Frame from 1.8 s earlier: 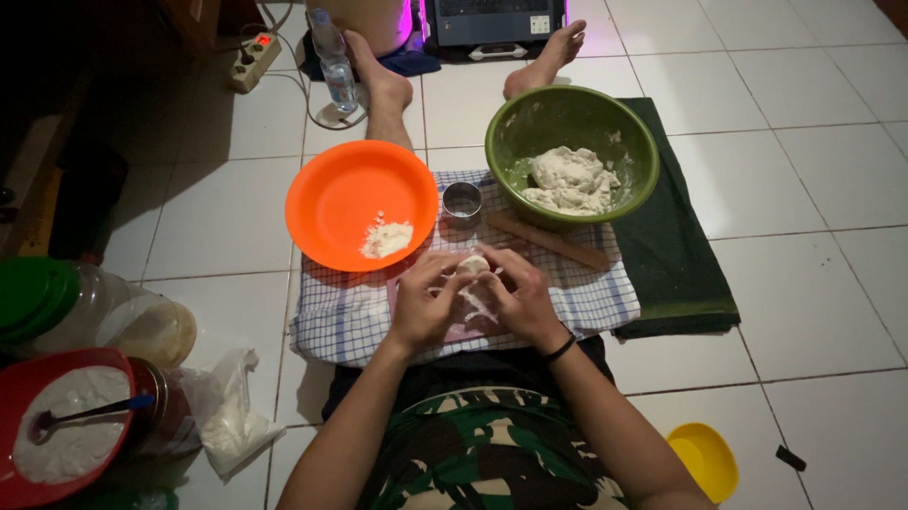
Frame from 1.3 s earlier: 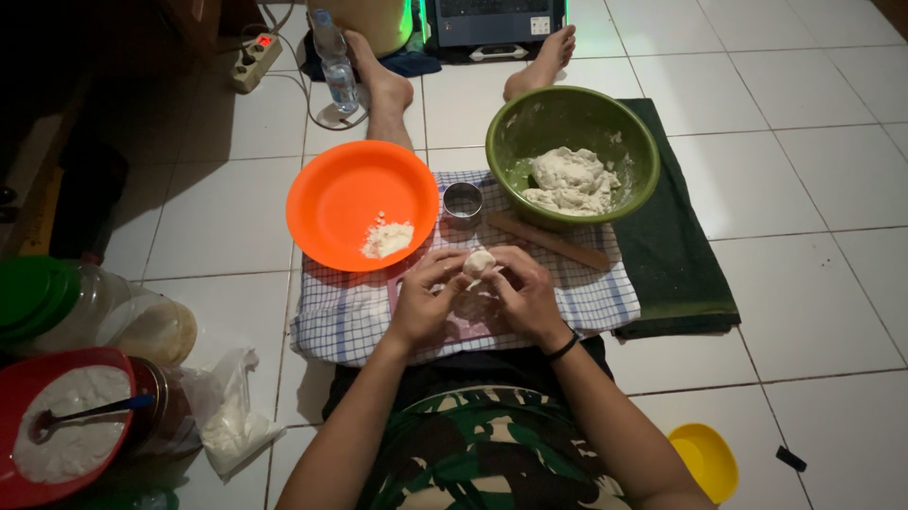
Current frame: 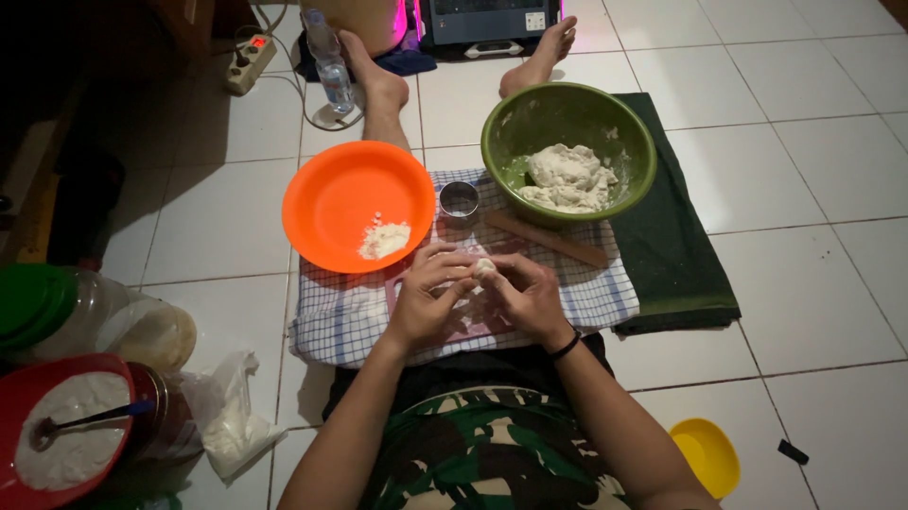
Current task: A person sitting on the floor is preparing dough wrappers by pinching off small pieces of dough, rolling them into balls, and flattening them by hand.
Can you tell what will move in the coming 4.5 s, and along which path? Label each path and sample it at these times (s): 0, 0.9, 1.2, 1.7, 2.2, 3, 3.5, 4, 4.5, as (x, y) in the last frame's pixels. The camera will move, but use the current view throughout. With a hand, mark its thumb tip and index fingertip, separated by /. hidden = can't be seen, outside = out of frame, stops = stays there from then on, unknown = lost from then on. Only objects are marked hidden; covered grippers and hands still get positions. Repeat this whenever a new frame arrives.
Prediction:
small piece of white dough: (484, 268) (482, 276) (472, 256) (477, 263) (464, 270) (476, 272) (470, 273) (465, 274) (481, 265)
left hand: (478, 284)/(480, 275) (483, 282)/(476, 269) (468, 272)/(458, 263) (479, 282)/(470, 254) (465, 269)/(457, 258) (477, 278)/(473, 257) (482, 283)/(472, 255) (479, 279)/(473, 265) (480, 282)/(479, 261)
right hand: (483, 274)/(483, 258) (467, 289)/(467, 266) (474, 275)/(484, 244) (475, 274)/(479, 249) (475, 282)/(473, 249) (476, 279)/(478, 267) (474, 280)/(475, 266) (469, 288)/(466, 259) (478, 271)/(475, 257)

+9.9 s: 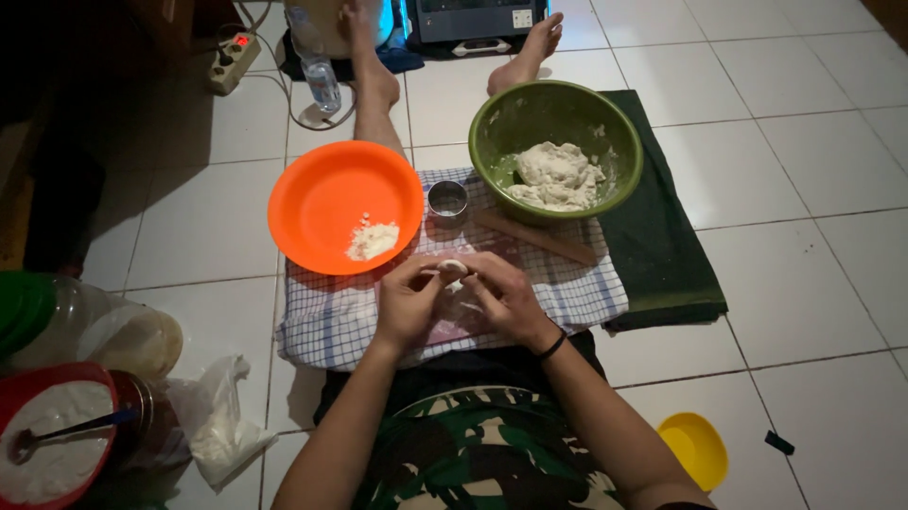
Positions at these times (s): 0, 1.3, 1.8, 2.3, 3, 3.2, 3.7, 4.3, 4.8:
small piece of white dough: (453, 266) (466, 267) (452, 268) (474, 267) (463, 264) (461, 267) stops
right hand: (464, 277)/(451, 263) (476, 269)/(472, 255) (467, 279)/(466, 254) (478, 269)/(476, 260) (466, 284)/(467, 261) (466, 281)/(465, 263) stops

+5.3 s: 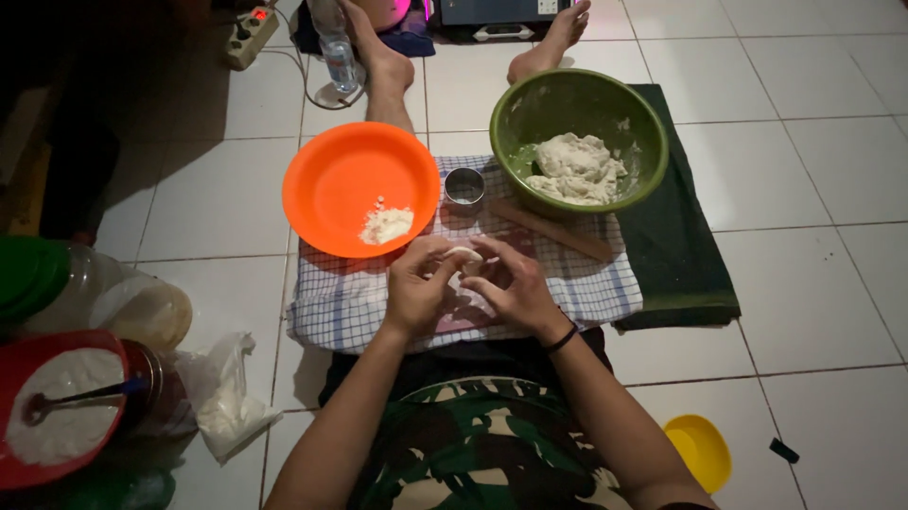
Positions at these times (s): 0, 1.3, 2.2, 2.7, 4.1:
left hand: (461, 250)/(458, 247) (477, 270)/(471, 261) (474, 269)/(469, 259) (483, 279)/(474, 259) (473, 267)/(470, 266)
right hand: (460, 286)/(467, 244) (483, 275)/(477, 257) (469, 281)/(465, 257) (474, 274)/(472, 266) (469, 282)/(466, 255)

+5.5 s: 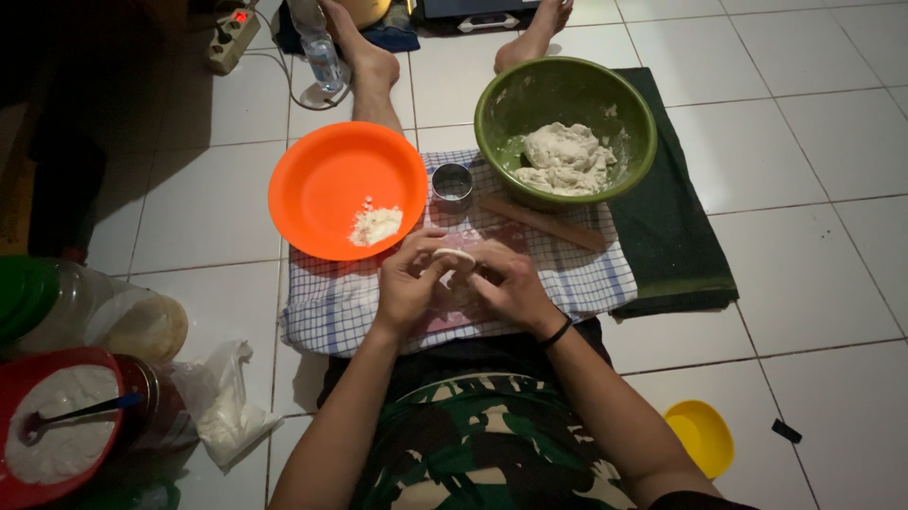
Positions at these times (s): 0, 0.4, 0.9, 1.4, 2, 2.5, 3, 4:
small piece of white dough: (453, 255) (473, 241) (456, 258) (459, 250) (458, 261) (466, 253) (452, 263) (460, 256)
left hand: (462, 261)/(458, 252) (475, 275)/(458, 235) (469, 267)/(461, 255) (465, 258)/(458, 245) (468, 269)/(459, 260) (470, 264)/(459, 246) (462, 264)/(455, 260) (461, 261)/(457, 251)
right hand: (466, 276)/(461, 262) (488, 251)/(481, 240) (464, 267)/(460, 256) (470, 267)/(468, 252) (470, 271)/(462, 253) (477, 264)/(469, 248) (465, 281)/(459, 251) (459, 276)/(458, 242)

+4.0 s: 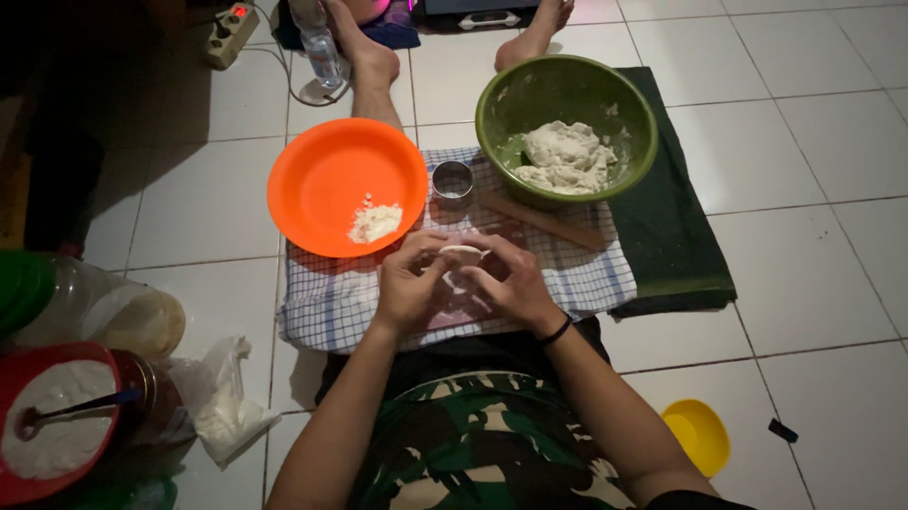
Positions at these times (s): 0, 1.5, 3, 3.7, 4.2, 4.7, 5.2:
left hand: (462, 257)/(458, 247) (434, 240)/(446, 224) (463, 253)/(466, 237) (464, 257)/(456, 252) (467, 265)/(464, 253) (459, 262)/(455, 260) (453, 250)/(454, 251)
right hand: (460, 271)/(459, 238) (470, 253)/(467, 246) (476, 251)/(466, 240) (456, 269)/(461, 242) (472, 262)/(461, 254) (469, 268)/(462, 255) (464, 258)/(459, 250)

